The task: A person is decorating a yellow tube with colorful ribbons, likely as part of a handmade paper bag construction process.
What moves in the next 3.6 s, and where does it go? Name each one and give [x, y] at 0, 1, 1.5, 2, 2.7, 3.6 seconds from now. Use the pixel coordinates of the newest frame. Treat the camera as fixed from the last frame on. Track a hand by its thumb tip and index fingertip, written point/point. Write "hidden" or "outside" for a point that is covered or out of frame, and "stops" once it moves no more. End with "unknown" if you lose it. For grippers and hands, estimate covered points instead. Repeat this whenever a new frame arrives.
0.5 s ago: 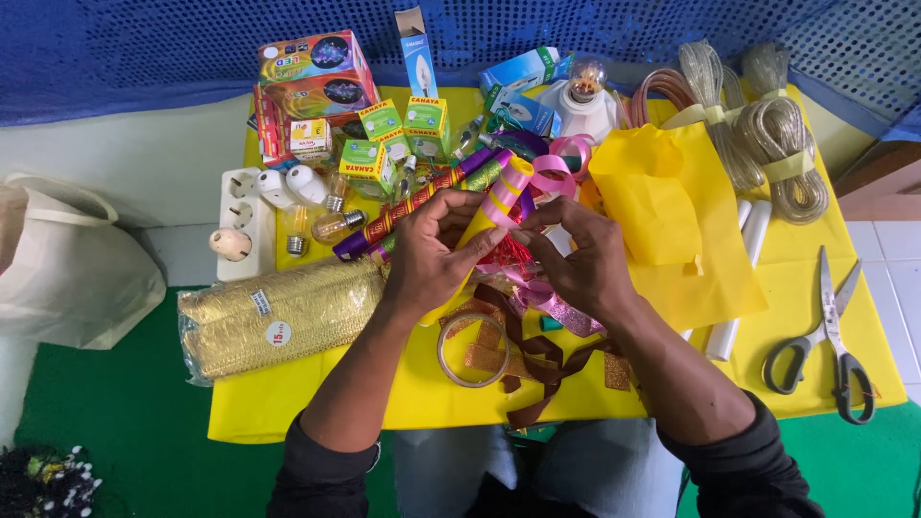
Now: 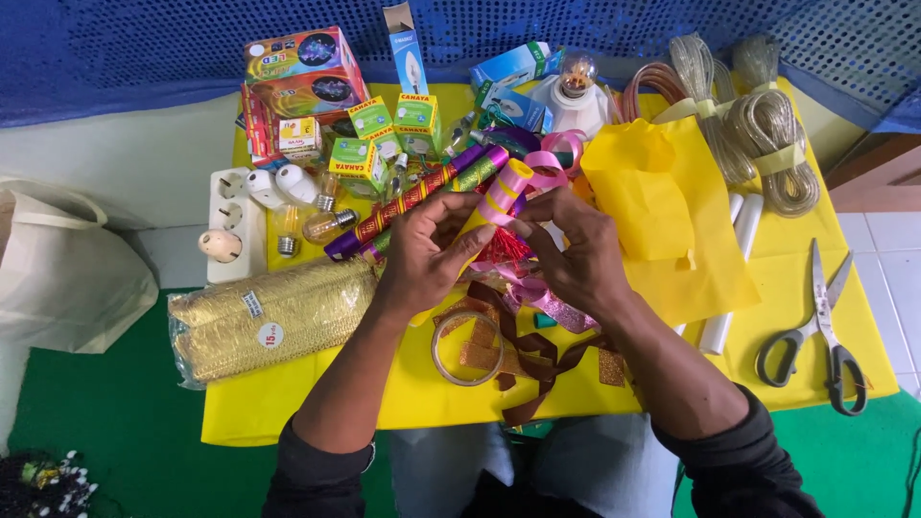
yellow tube: [475, 235] [484, 222] [489, 229] [481, 238] [479, 234] [324, 180]
pink ribbon: [502, 217] [507, 219] [509, 220] [500, 222] [500, 222] [339, 159]
left hand: [496, 234]/[493, 208] [500, 230]/[499, 203] [515, 251]/[499, 207] [490, 227]/[509, 199] [510, 242]/[508, 205] [296, 163]/[317, 140]

